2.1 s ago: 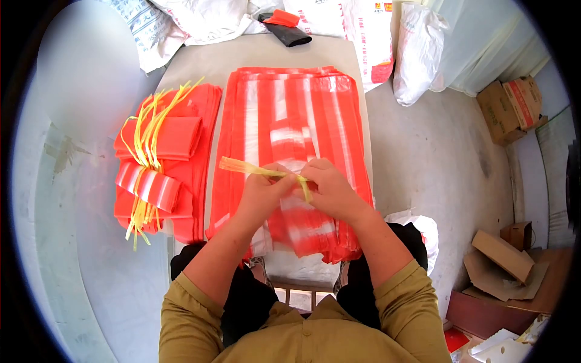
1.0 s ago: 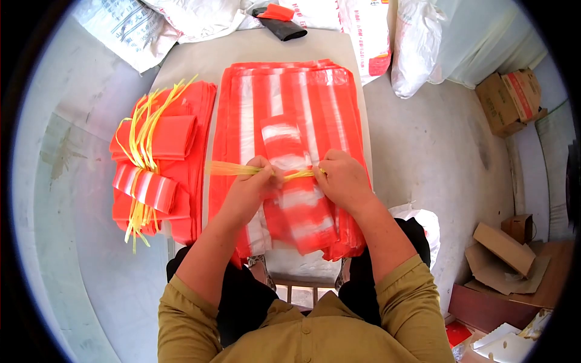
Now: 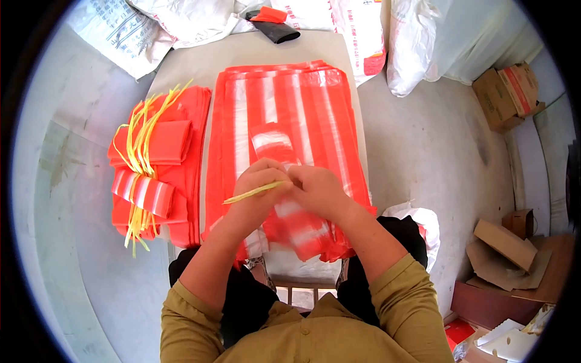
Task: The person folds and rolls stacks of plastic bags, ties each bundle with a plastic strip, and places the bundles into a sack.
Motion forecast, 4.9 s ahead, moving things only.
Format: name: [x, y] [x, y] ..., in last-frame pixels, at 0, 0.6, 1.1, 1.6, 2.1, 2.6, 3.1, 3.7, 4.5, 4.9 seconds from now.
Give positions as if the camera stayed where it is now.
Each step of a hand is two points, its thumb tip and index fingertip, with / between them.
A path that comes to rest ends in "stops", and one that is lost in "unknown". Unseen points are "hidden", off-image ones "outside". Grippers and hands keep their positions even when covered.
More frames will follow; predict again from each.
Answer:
rolled bundle of red-and-white striped bags: [290, 192] [289, 195] [289, 195] [290, 194] [288, 193] [269, 195] [304, 183] stops
yellow plastic tie strip: [272, 186] [293, 173] [293, 173] [292, 180] [288, 184] [275, 188] [306, 185] [309, 173] stops
left hand: [288, 186]/[287, 179] [283, 178]/[281, 180] [286, 185]/[283, 184] [283, 181]/[282, 184] [261, 174]/[254, 165] [263, 178]/[274, 174] [300, 207]/[299, 195] [307, 212]/[303, 193] [305, 217]/[298, 192] [299, 215]/[299, 193]
right hand: [285, 187]/[291, 184] [290, 186]/[289, 179] [296, 177]/[287, 170] [294, 187]/[286, 183] [307, 188]/[298, 167] [298, 184]/[296, 150] [310, 164]/[317, 144] [317, 171]/[312, 141] [301, 150]/[301, 125] [348, 143]/[353, 129]

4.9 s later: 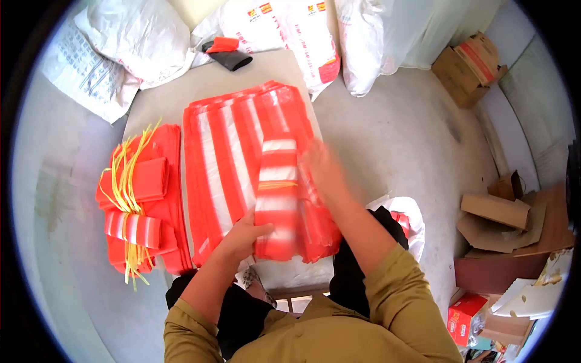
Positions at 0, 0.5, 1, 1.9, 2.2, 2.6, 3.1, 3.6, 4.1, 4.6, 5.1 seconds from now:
rolled bundle of red-and-white striped bags: [277, 195] [321, 233] [463, 236] [411, 249] [409, 249] [407, 247] [405, 247] [401, 248] [405, 248] stops
yellow plastic tie strip: [277, 185] [290, 206] [440, 224] [395, 249] hidden hidden hidden [395, 251] stops
left hand: [273, 224]/[271, 205] [303, 253]/[290, 230] [332, 290]/[332, 280] [284, 283]/[285, 283] [280, 287]/[281, 284] [284, 287]/[283, 284] [287, 288]/[288, 285] [291, 288]/[290, 287] [287, 291]/[286, 290] [291, 288]/[290, 289] [293, 286]/[295, 286]
right hand: [304, 152]/[308, 137] [307, 244]/[302, 218] [444, 256]/[447, 230] [396, 262]/[405, 252] [393, 240]/[407, 226] [391, 238]/[409, 223] [391, 235]/[409, 221] [392, 228]/[403, 219] [396, 231]/[405, 223] [389, 241]/[398, 228] [378, 272]/[389, 257]

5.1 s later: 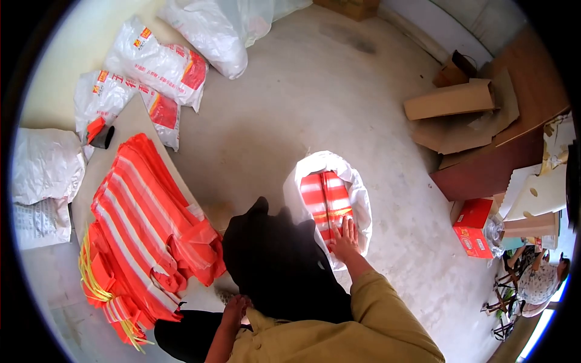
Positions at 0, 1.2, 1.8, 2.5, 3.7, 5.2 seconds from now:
left hand: [242, 298]/[246, 297] [239, 298]/[242, 294] [241, 295]/[243, 292] [196, 301]/[194, 296] [155, 289]/[153, 281] [123, 275]/[122, 266]
right hand: [329, 243]/[334, 222] [335, 246]/[336, 245] [327, 217]/[327, 206] [298, 191]/[296, 182] [168, 268]/[156, 268] [142, 243]/[145, 247]

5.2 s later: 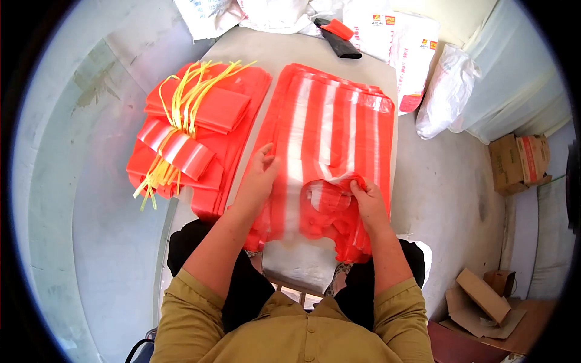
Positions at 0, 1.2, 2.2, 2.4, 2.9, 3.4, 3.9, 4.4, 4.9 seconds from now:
left hand: [278, 159]/[270, 146] [306, 184]/[305, 168] [318, 188]/[325, 184] [314, 190]/[323, 186] [320, 191]/[324, 186] [320, 186]/[321, 186] [318, 185]/[322, 183] [318, 200]/[329, 193] [312, 205]/[326, 199]
right hand: [351, 180]/[343, 182] [332, 217]/[323, 211] [331, 207]/[328, 203] [333, 200]/[330, 198] [359, 182]/[356, 176] [390, 189]/[393, 173] [389, 184]/[391, 170] [379, 219]/[367, 215] [365, 196]/[352, 184]

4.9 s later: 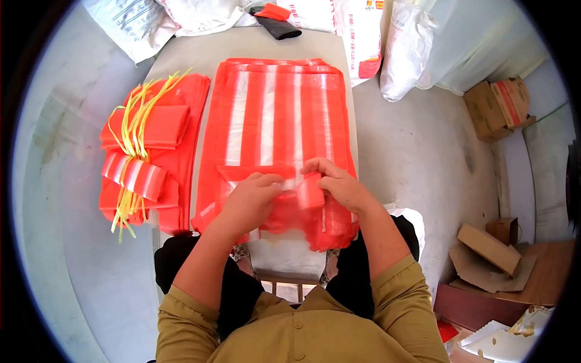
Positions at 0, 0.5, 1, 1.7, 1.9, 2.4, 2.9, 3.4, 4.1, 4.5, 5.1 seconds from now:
batch of red-and-white striped plastic bags: [280, 141] [272, 138] [273, 136] [274, 136] [275, 136] [277, 137] [277, 137] [278, 135] [276, 134] [274, 133] [273, 154]
left hand: [267, 201]/[279, 191] [268, 202]/[280, 192] [270, 203]/[277, 192] [273, 207]/[278, 200] [273, 209]/[279, 200] [274, 204]/[277, 196] [272, 197]/[279, 189] [276, 178]/[275, 172] [273, 188]/[278, 170] [265, 181]/[272, 166] [236, 196]/[233, 191]
right hand: [320, 179]/[304, 169] [311, 161]/[299, 166] [307, 154]/[296, 153] [296, 152]/[285, 148] [292, 158]/[283, 150] [287, 176]/[282, 160] [286, 177]/[280, 155] [297, 170]/[288, 158] [300, 185]/[286, 172] [300, 180]/[288, 167] [304, 188]/[310, 190]

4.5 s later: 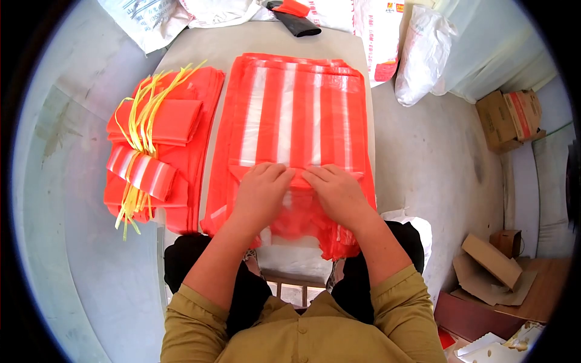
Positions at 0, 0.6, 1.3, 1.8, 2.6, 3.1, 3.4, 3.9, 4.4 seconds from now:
batch of red-and-white striped plastic bags: [294, 136] [292, 159] [292, 165] [290, 167] [292, 161] [293, 174] stops
left hand: [282, 186]/[290, 171] [251, 201]/[247, 196] [253, 188]/[240, 191] [246, 189]/[237, 187] [244, 205]/[258, 185] [237, 184]/[229, 177] [238, 176]/[229, 171] [235, 175]/[227, 173] [229, 179]/[219, 166]
right hand: [319, 188]/[307, 174] [323, 197]/[328, 198] [325, 186]/[332, 184] [328, 217]/[316, 200] [343, 201]/[324, 185] [353, 181]/[357, 180] [352, 169]/[356, 156] [355, 167]/[357, 156] [356, 165]/[357, 158]

